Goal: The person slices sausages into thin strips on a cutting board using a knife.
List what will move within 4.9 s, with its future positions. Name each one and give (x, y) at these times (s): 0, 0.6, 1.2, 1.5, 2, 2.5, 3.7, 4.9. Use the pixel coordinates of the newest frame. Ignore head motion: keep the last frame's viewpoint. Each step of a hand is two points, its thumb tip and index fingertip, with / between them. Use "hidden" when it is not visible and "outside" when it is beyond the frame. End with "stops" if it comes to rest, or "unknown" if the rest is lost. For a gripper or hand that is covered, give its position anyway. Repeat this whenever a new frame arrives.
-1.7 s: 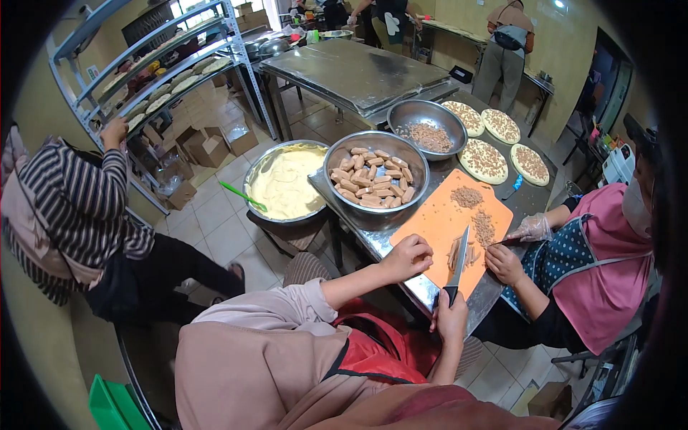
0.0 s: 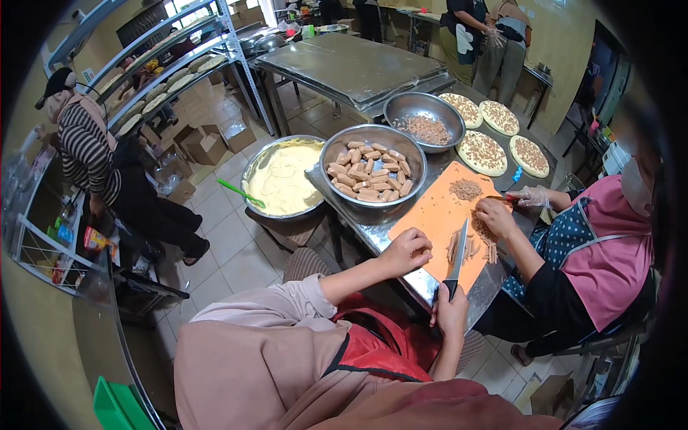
black-handled kitchen knife: (457, 261) (457, 262) (457, 263) (457, 261) (457, 260) (458, 260) (458, 263) (437, 271)
left hand: (429, 257)/(428, 249) (429, 259)/(428, 250) (429, 259)/(428, 250) (430, 258)/(429, 249) (426, 252)/(431, 243) (429, 254)/(434, 246) (441, 242)/(434, 236) (433, 247)/(432, 241)

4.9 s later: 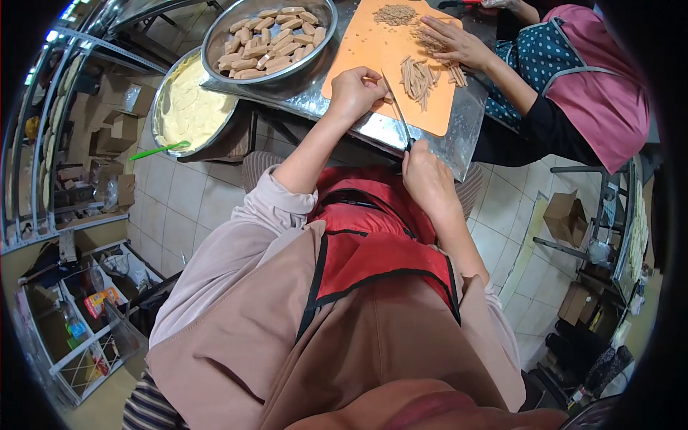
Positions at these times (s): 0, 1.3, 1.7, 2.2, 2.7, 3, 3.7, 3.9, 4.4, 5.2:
left hand: (384, 89)/(380, 83) (384, 87)/(378, 84) (384, 87)/(377, 84) (381, 86)/(376, 85) (384, 86)/(379, 84) (384, 85)/(381, 81) (386, 93)/(377, 98) (383, 92)/(379, 93) stops
right hand: (408, 153)/(420, 157) (409, 154)/(423, 159) (405, 148)/(418, 153) (406, 155)/(419, 158) (405, 160)/(419, 164) (408, 155)/(423, 160) (401, 154)/(415, 160) (402, 154)/(415, 160) (401, 157)/(412, 167) (396, 136)/(403, 145)

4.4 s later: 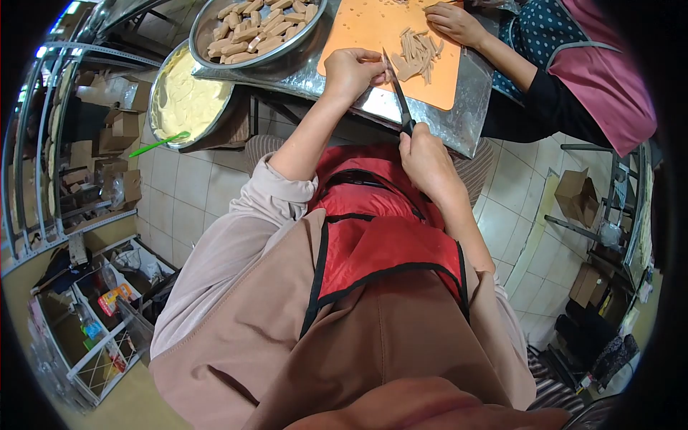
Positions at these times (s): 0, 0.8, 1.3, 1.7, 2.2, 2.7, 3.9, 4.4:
black-handled kitchen knife: (400, 97) (392, 82) (397, 104) (415, 129) (400, 102) (399, 105) (398, 92) (402, 88)
left hand: (384, 64)/(380, 60) (384, 64)/(380, 62) (395, 66)/(380, 64) (377, 59)/(366, 55) (384, 74)/(372, 60) (387, 71)/(377, 72) (385, 70)/(379, 70) (382, 72)/(378, 62)
right hand: (405, 133)/(417, 143) (399, 112)/(407, 120) (404, 138)/(413, 144) (428, 170)/(438, 174) (408, 137)/(420, 139) (409, 135)/(420, 138) (409, 128)/(421, 130) (410, 120)/(424, 128)

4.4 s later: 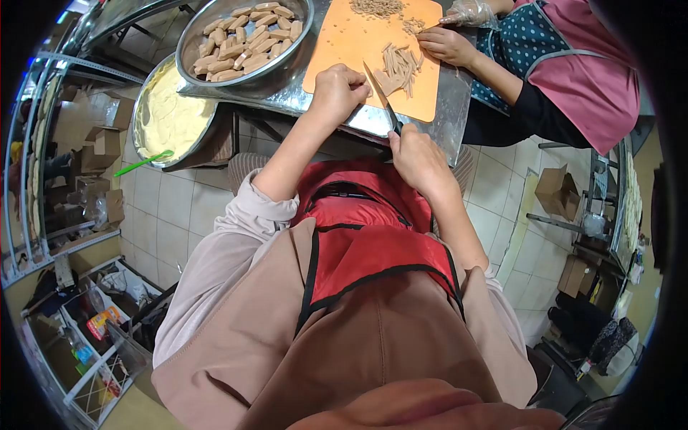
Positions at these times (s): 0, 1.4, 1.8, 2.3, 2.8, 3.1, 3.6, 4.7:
black-handled kitchen knife: (386, 103) (380, 110) (387, 109) (376, 105) (390, 109) (420, 97) (431, 98) (431, 99)
right hand: (394, 134)/(407, 141) (388, 140)/(401, 145) (395, 142)/(409, 147) (384, 136)/(398, 141) (399, 139)/(412, 143) (418, 130)/(423, 134) (425, 131)/(425, 143) (424, 130)/(424, 140)

